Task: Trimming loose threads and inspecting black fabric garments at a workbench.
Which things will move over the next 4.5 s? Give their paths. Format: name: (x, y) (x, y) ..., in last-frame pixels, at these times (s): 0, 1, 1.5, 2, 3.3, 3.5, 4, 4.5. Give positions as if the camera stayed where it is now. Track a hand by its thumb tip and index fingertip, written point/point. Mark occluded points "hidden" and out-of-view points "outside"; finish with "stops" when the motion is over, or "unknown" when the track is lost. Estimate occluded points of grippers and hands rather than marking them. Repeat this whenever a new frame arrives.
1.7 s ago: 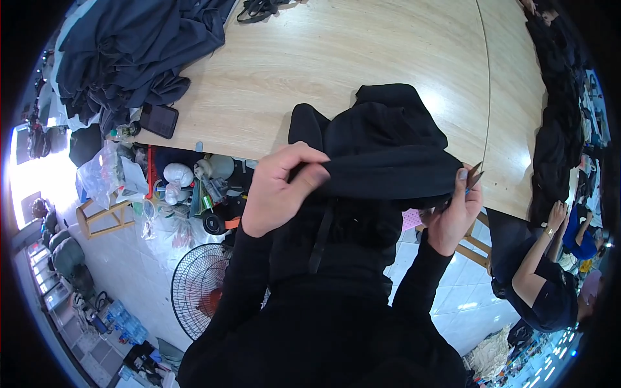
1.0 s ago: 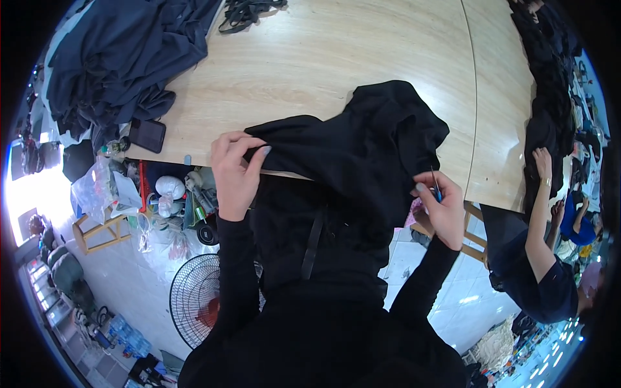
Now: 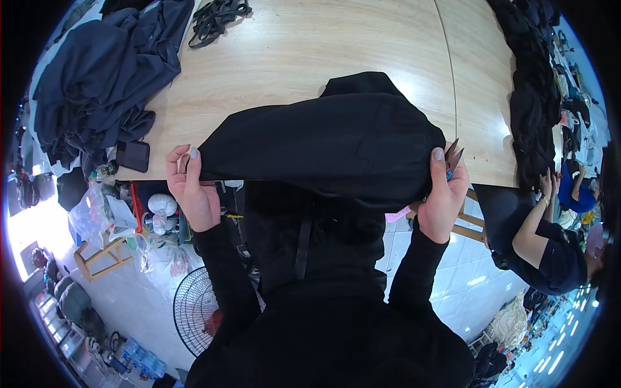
black shorts: (344, 144) (326, 147) (309, 106) (310, 111) (311, 124) (316, 123) (322, 119) (316, 121)
blue-handled thread snips: (451, 165) (466, 157) (448, 145) (395, 158) (412, 164) (415, 159) (428, 152) (434, 158)
left hand: (195, 152)/(187, 144) (230, 190)/(199, 135) (213, 133)/(203, 114) (254, 145)/(249, 131) (246, 116)/(242, 120) (256, 121)/(245, 115) (239, 127)/(229, 113) (207, 152)/(204, 151)
right hand: (438, 149)/(431, 141) (458, 147)/(446, 142) (442, 125)/(438, 101) (376, 152)/(381, 148) (392, 155)/(393, 154) (397, 153)/(397, 151) (415, 139)/(414, 125) (427, 144)/(423, 143)

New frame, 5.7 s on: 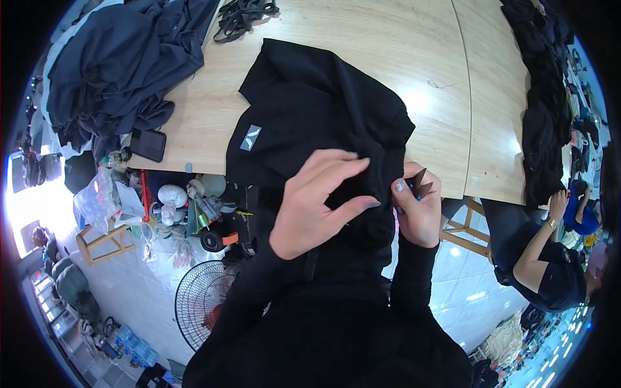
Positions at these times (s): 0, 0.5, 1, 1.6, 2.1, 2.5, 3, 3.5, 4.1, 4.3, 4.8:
black shorts: (325, 126) (325, 126) (325, 126) (323, 127) (326, 125) (346, 128) (344, 124) (340, 160) (361, 131) stops
blue-handled thread snips: (417, 188) (396, 207) (385, 201) (384, 201) (403, 188) (455, 178) (454, 173) (523, 164) (460, 186) (454, 178) (442, 175)
left hand: (365, 195)/(363, 167) (354, 190)/(356, 181) (346, 187)/(349, 175) (349, 192)/(350, 180) (345, 179)/(349, 165) (210, 167)/(214, 154) (248, 165)/(250, 166) (134, 165)/(156, 137) (261, 143)/(249, 126) (289, 141)/(283, 125) (285, 147)/(284, 139)
right hand: (390, 181)/(388, 180) (375, 181)/(381, 177) (363, 200)/(387, 182) (359, 195)/(381, 189) (370, 188)/(380, 183) (445, 161)/(443, 161) (444, 155)/(442, 158) (511, 147)/(509, 141) (451, 168)/(446, 166) (442, 161)/(438, 157) (429, 163)/(428, 160)

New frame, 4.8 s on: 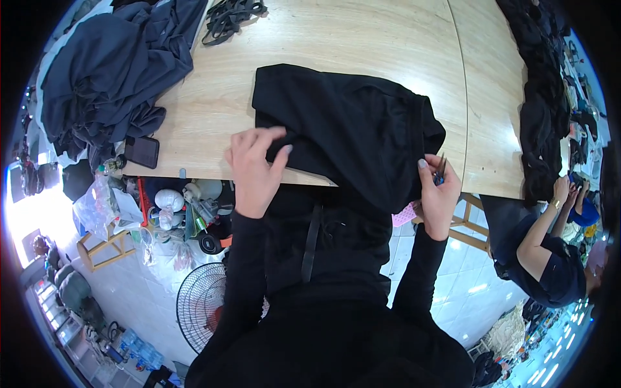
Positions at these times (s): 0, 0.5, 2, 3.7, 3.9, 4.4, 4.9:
black shorts: (354, 133) (340, 136) (353, 165) (352, 117) stops
blue-handled thread snips: (440, 174) (451, 173) (492, 223) (439, 161) (433, 130) (424, 172) (400, 173)
left hand: (280, 149)/(279, 141) (265, 155)/(256, 148) (215, 199)/(211, 178) (281, 129)/(264, 103) (281, 129)/(263, 102) (280, 132)/(262, 107) (356, 168)/(361, 146)
right hand: (427, 162)/(425, 159) (435, 159)/(436, 161) (478, 212)/(486, 204) (433, 146)/(437, 144) (421, 115)/(429, 111) (410, 158)/(415, 151) (394, 162)/(394, 157)

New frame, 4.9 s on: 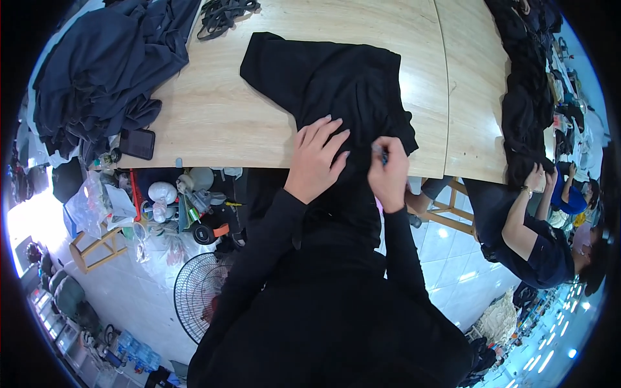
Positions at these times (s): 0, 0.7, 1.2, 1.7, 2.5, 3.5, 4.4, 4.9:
black shorts: (340, 102) (329, 108) (329, 103) (328, 95) (327, 97) (306, 98) (316, 115) (318, 113)
blue-handled thread snips: (384, 157) (417, 152) (466, 110) (347, 171) (392, 167) (316, 168) (412, 155) (414, 157)
left hand: (342, 153)/(347, 132) (269, 105)/(277, 95) (228, 95)/(219, 83) (304, 137)/(298, 126) (290, 142)/(285, 128) (251, 137)/(253, 129) (235, 132)/(256, 122) (250, 134)/(270, 130)
right hand: (378, 147)/(379, 143) (408, 138)/(413, 127) (452, 95)/(451, 89) (340, 168)/(344, 156) (374, 158)/(377, 157) (301, 170)/(318, 156) (400, 142)/(396, 134) (403, 141)/(396, 133)

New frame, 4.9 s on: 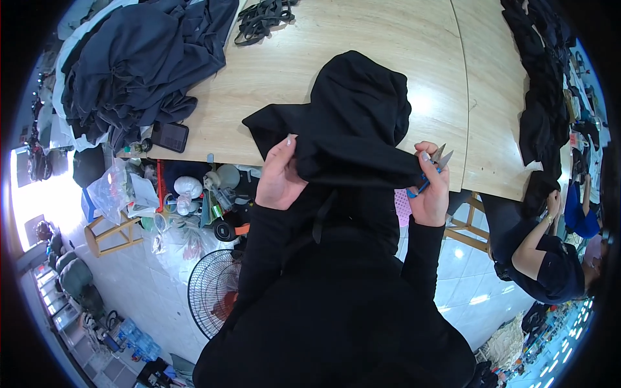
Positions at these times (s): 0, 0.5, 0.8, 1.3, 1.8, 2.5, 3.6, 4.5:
blue-handled thread snips: (434, 168) (423, 169) (420, 171) (383, 189) (397, 180) (382, 183) (361, 180) (376, 178)
left hand: (285, 136)/(303, 134) (324, 163)/(335, 128) (338, 170)/(332, 124) (339, 173)/(332, 131) (344, 179)/(333, 134) (340, 179)/(327, 134) (335, 177)/(326, 134) (332, 164)/(327, 136)
right hand: (424, 153)/(419, 145) (410, 158)/(405, 146) (407, 154)/(400, 143) (355, 174)/(359, 159) (373, 164)/(379, 167) (361, 166)/(368, 166) (344, 179)/(360, 169) (355, 170)/(357, 164)

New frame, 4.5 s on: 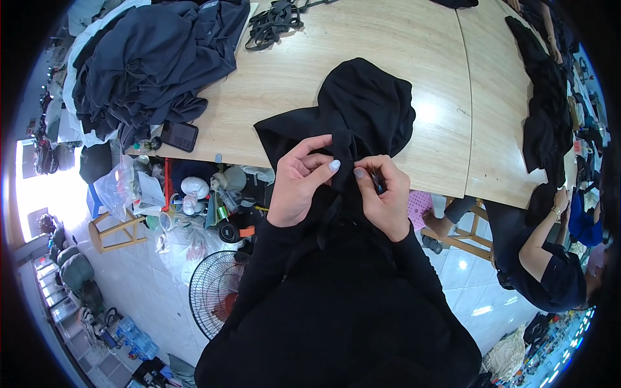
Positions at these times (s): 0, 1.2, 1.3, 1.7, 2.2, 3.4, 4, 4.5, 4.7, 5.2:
blue-handled thread snips: (378, 180) (388, 179) (396, 183) (423, 180) (418, 183) (357, 187) (376, 201) (368, 210) (369, 205) (372, 186)
left hand: (335, 166)/(331, 139) (311, 155)/(306, 142) (294, 155)/(292, 146) (288, 159)/(283, 148) (319, 163)/(306, 132) (313, 174)/(310, 156) (306, 162)/(308, 142) (331, 168)/(293, 129) (336, 173)/(295, 127) (340, 179)/(304, 135)
right hand: (358, 172)/(360, 166) (364, 185)/(374, 175) (378, 179)/(385, 172) (410, 171)/(416, 156) (407, 181)/(411, 166) (343, 175)/(346, 161) (366, 181)/(369, 179) (358, 188)/(359, 186) (353, 188)/(356, 185) (349, 173)/(355, 167)

